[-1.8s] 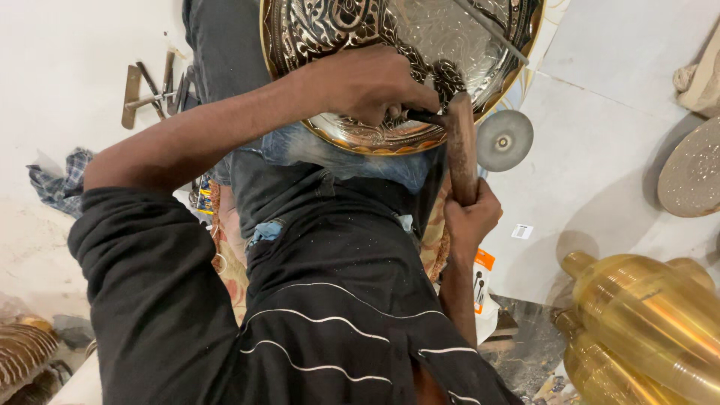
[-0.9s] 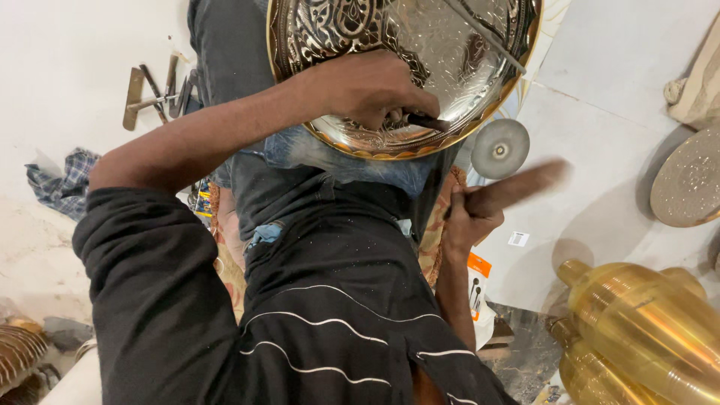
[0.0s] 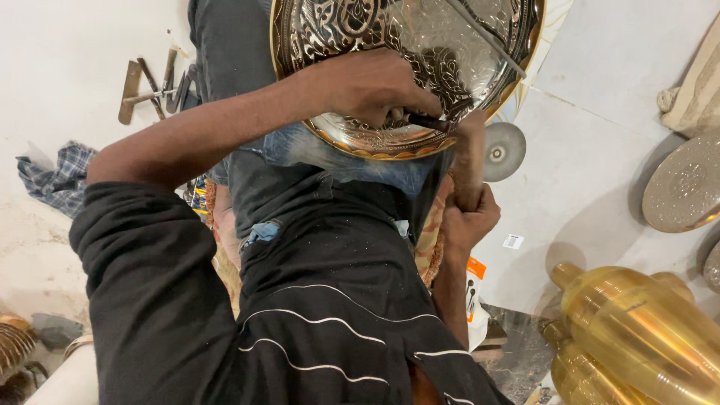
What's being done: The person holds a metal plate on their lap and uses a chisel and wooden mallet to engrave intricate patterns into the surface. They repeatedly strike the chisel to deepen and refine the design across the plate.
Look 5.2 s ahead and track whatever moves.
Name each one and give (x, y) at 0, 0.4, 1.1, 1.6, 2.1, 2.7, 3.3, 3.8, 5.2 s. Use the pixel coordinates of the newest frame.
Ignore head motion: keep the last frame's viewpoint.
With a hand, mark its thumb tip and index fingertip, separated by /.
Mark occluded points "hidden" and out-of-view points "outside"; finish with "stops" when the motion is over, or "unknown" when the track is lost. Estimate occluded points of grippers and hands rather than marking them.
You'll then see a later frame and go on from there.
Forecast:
black-handled chisel: (424, 120) (423, 120) (423, 119) (424, 121) (424, 120) (438, 77) (424, 120) stops
wooden mallet stick: (469, 163) (461, 161) (470, 163) (487, 175) (475, 170) (477, 186) (472, 159) (551, 177) (489, 138)
left hand: (389, 110)/(441, 111) (391, 115)/(435, 112) (386, 113)/(436, 111) (387, 109)/(439, 111) (388, 111)/(435, 111) (415, 102)/(446, 63) (377, 105)/(437, 106) (380, 111)/(432, 108) (385, 105)/(435, 105)
right hand: (450, 188)/(459, 190) (455, 193)/(461, 194) (453, 194)/(460, 197) (452, 194)/(457, 194) (451, 193)/(458, 196) (414, 194)/(437, 190) (426, 195)/(440, 189) (450, 186)/(468, 185) (449, 177)/(460, 177)

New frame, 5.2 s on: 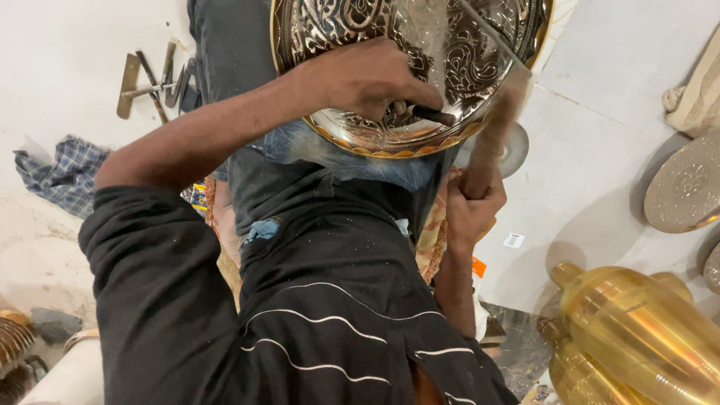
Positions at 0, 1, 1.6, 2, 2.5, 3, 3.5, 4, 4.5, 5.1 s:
black-handled chisel: (430, 114) (432, 111) (432, 111) (431, 111) (433, 110) (433, 110) (430, 109) (430, 108) (428, 111) (434, 85)
wooden mallet stick: (495, 135) (532, 182) (503, 151) (519, 169) (511, 165) (481, 133) (488, 131) (477, 136) (479, 142) (542, 210)
left hand: (389, 101)/(440, 102) (390, 102)/(445, 101) (389, 96)/(448, 92) (390, 99)/(443, 97) (388, 96)/(441, 96) (386, 92)/(446, 96) (386, 91)/(444, 95) (385, 91)/(446, 95) (387, 94)/(443, 98) (400, 89)/(441, 66)
right hand: (453, 175)/(464, 174) (464, 176)/(477, 179) (446, 178)/(462, 176) (469, 171)/(476, 180) (465, 175)/(473, 177) (464, 167)/(470, 174) (461, 169)/(473, 168) (460, 168)/(471, 171) (458, 166)/(468, 169) (436, 176)/(459, 177)

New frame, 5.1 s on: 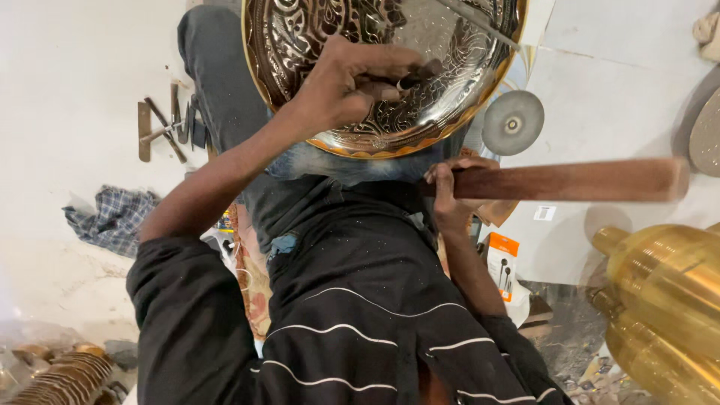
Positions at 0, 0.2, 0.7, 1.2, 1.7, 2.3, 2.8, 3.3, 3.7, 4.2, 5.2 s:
black-handled chisel: (417, 77) (417, 74) (419, 88) (419, 86) (416, 88) (414, 87) (254, 15) (336, 66) (429, 49) (433, 69) (365, 94)
wooden mallet stick: (557, 182) (518, 118) (578, 128) (536, 81) (462, 84) (455, 99) (524, 108) (506, 122) (502, 101) (485, 119) (565, 59)
small grey metal disc: (512, 123) (512, 123) (512, 123) (512, 123) (512, 123) (512, 123) (512, 123) (512, 123) (512, 123) (512, 123) (511, 87)
left hand: (386, 87)/(420, 57) (371, 81)/(418, 56) (370, 86)/(427, 72) (368, 86)/(428, 68) (369, 81)/(431, 71) (373, 76)/(433, 73) (293, 34)/outside (353, 83)/(347, 61) (386, 63)/(431, 26) (383, 67)/(443, 54) (364, 104)/(381, 73)
right hand: (440, 165)/(464, 162) (441, 167)/(458, 158) (462, 155)/(480, 153) (461, 140)/(476, 133) (450, 143)/(468, 139) (447, 148)/(460, 140) (478, 141)/(488, 141) (473, 123)/(467, 127) (465, 110)/(463, 114) (457, 127)/(455, 125) (529, 52)/(537, 54)

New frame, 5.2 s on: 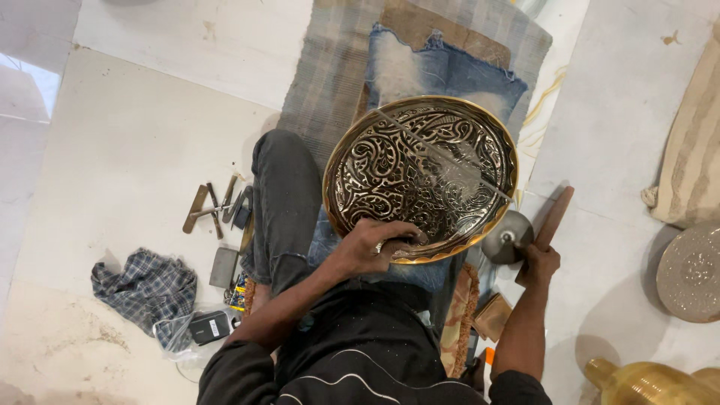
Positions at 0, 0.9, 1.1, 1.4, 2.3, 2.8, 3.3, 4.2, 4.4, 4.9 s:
black-handled chisel: (403, 240) (399, 238) (406, 235) (411, 236) (413, 235) (441, 207) (413, 208) (470, 143) (487, 123) (454, 205)
wooden mallet stick: (547, 231) (522, 240) (560, 226) (665, 164) (530, 202) (590, 207) (510, 230) (537, 206) (534, 224) (485, 269)
small grey metal disc: (507, 237) (490, 245) (508, 242) (570, 132) (483, 383) (483, 383) hidden hidden hidden hidden
left hand: (400, 245)/(418, 229) (400, 241)/(415, 224) (400, 241)/(419, 224) (403, 241)/(423, 226) (412, 242)/(425, 223) (424, 214)/(444, 199) (407, 219)/(421, 200) (445, 117)/(459, 95) (495, 148)/(517, 128) (429, 211)/(464, 201)
right hand: (520, 221)/(526, 222) (481, 233)/(493, 236) (527, 235)/(541, 232) (626, 143)/(669, 136) (506, 200)/(503, 188) (532, 246)/(543, 213) (464, 251)/(482, 240) (481, 226)/(491, 225) (480, 235)/(492, 225) (445, 280)/(461, 266)

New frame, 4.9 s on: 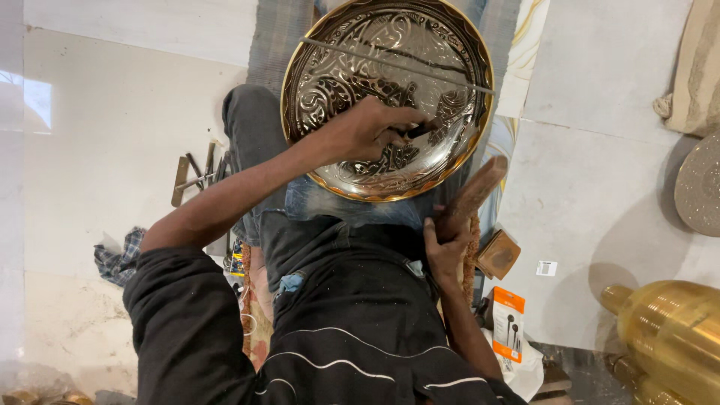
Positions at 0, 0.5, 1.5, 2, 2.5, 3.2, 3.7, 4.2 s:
black-handled chisel: (422, 128) (433, 142) (432, 151) stops
wooden mallet stick: (469, 199) (473, 184) (485, 179) (492, 180) (503, 192) (521, 207) (488, 200) (468, 184)
left hand: (397, 140)/(431, 121) (396, 151)/(442, 133) (389, 140)/(441, 140) (399, 146)/(450, 143) (401, 146)/(453, 143) (406, 144)/(458, 147) (409, 146)/(449, 144) (407, 143)/(455, 143)
right hand: (428, 216)/(444, 200) (438, 213)/(451, 203) (483, 216)/(493, 210) (472, 204)/(480, 207) (475, 205)/(481, 208) (476, 203)/(481, 209) (467, 208)/(474, 214) (465, 219)/(476, 214)

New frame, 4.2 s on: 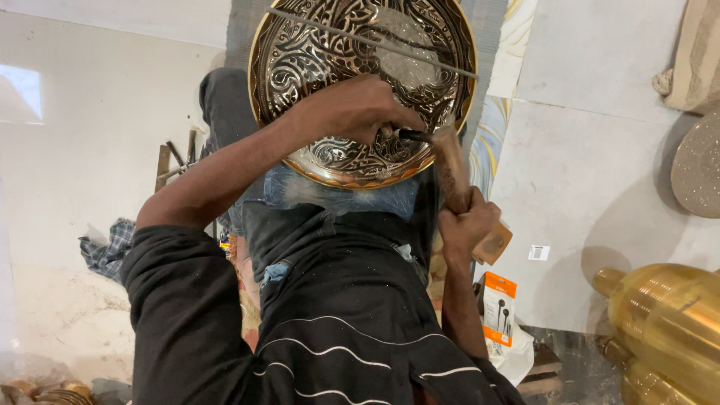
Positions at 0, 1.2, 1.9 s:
wooden mallet stick: (451, 169) (492, 180) (464, 161)
right hand: (448, 204)/(458, 199) (464, 189)/(476, 204) (462, 195)/(474, 197)

